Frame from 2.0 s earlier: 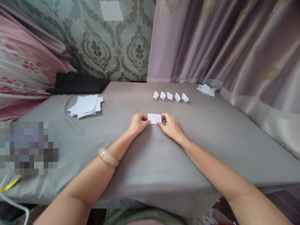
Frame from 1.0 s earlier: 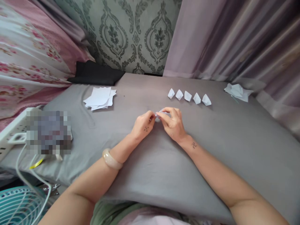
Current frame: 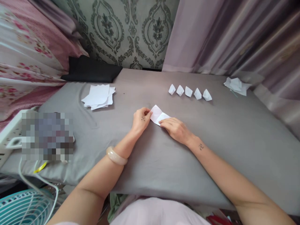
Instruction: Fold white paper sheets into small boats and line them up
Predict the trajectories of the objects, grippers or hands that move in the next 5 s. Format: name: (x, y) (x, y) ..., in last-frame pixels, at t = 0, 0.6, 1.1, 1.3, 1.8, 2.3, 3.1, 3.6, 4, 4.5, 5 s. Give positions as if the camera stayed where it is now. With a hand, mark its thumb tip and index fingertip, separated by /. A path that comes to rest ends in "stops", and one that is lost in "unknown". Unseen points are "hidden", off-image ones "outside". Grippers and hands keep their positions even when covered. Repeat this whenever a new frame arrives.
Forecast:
left hand: (151, 113)/(152, 113) (151, 118)/(158, 113) (155, 125)/(157, 125) (155, 123)/(156, 125) (155, 121)/(156, 124) (156, 121)/(155, 124) (156, 121)/(155, 124) (156, 121)/(160, 119) (155, 120)/(149, 113) (147, 117)/(149, 114) (148, 131)/(154, 126)
right hand: (165, 126)/(158, 126) (166, 124)/(157, 119) (166, 125)/(160, 123) (166, 121)/(163, 123) (165, 117)/(166, 121) (165, 117)/(166, 120) (164, 117)/(166, 120) (170, 117)/(167, 116) (156, 130)/(157, 122) (159, 125)/(156, 121) (164, 124)/(156, 124)

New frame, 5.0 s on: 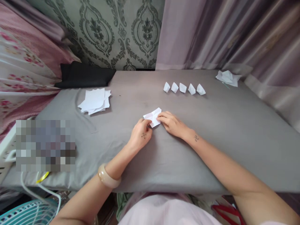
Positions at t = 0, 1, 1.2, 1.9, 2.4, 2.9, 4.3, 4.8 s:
left hand: (147, 129)/(152, 124) (155, 118)/(154, 121) (154, 117)/(153, 120) (152, 117)/(152, 117) (151, 117)/(151, 116) (151, 117)/(151, 116) (147, 119)/(144, 117) (148, 111)/(150, 113)
right hand: (162, 121)/(155, 122) (169, 125)/(159, 124) (170, 124)/(160, 123) (169, 124)/(157, 123) (165, 125)/(157, 123) (158, 120)/(158, 123) stops

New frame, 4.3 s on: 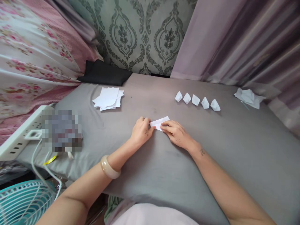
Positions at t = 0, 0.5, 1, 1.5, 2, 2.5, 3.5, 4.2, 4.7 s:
white paper sheet: (159, 123) (162, 122) (164, 122) stops
left hand: (154, 126)/(151, 123) (156, 118)/(157, 120) (161, 123)/(161, 115) (159, 122)/(161, 117) (160, 121)/(161, 119) (160, 120)/(161, 120) (159, 121)/(160, 125) (160, 131)/(162, 127) (161, 123)/(156, 127)
right hand: (164, 130)/(158, 129) (164, 129)/(160, 127) (164, 127)/(167, 115) (164, 127)/(167, 117) (164, 128)/(167, 120) (166, 122)/(166, 120) (172, 125)/(166, 125) (166, 130)/(162, 122) (169, 124)/(170, 129)

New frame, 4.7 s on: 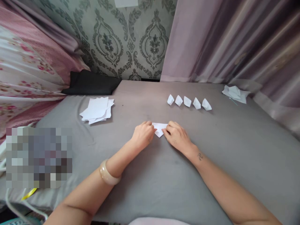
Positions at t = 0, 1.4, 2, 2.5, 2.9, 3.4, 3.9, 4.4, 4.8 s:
white paper sheet: (159, 129) (163, 123) (161, 126) (162, 126) (161, 125) (161, 125) (164, 126) (163, 125) (161, 126)
left hand: (155, 130)/(151, 134) (156, 124)/(158, 125) (155, 130)/(155, 131) (153, 127)/(152, 128) (153, 126)/(151, 128) (153, 126)/(151, 129) (156, 130)/(161, 130) (150, 136)/(158, 133) (146, 135)/(154, 131)
right hand: (164, 129)/(166, 134) (173, 122)/(168, 124) (169, 131)/(166, 132) (170, 127)/(169, 130) (170, 126)/(172, 131) (170, 127)/(172, 131) (172, 126)/(172, 127) (158, 140)/(157, 128) (162, 136)/(162, 127)

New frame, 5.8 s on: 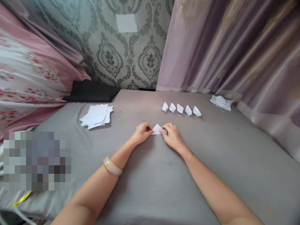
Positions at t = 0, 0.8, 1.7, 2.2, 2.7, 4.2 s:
white paper sheet: (157, 129) (160, 121) (157, 127) (159, 126) (160, 124) (162, 123)
left hand: (154, 131)/(152, 131) (156, 122)/(157, 122) (155, 122)/(154, 124) (159, 124)/(159, 125) (160, 125)/(160, 125) (161, 126)/(162, 122)
right hand: (162, 131)/(161, 129) (162, 125)/(163, 126) (163, 126)/(164, 123) (163, 128)/(159, 120) (164, 127)/(160, 120) (164, 122)/(160, 124)

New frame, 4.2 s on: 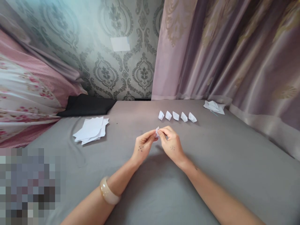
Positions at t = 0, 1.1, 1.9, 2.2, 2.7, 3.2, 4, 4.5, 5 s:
white paper sheet: (157, 133) (156, 141) (156, 144) (154, 145) (152, 147) (152, 153) (152, 149) (155, 152) (164, 149)
left hand: (157, 135)/(158, 131) (156, 134)/(158, 133) (155, 133)/(155, 133) (153, 134)/(153, 136) (152, 135)/(152, 136) (155, 135)/(152, 139) (155, 135)/(154, 137) (156, 138)/(155, 135) (157, 141)/(160, 139)
right hand: (160, 131)/(156, 134) (159, 133)/(159, 138) (155, 134)/(155, 134) (153, 135)/(154, 134) (156, 138)/(151, 136) (156, 145)/(153, 141) (152, 138)/(153, 140) (153, 141)/(154, 143) (159, 140)/(161, 142)

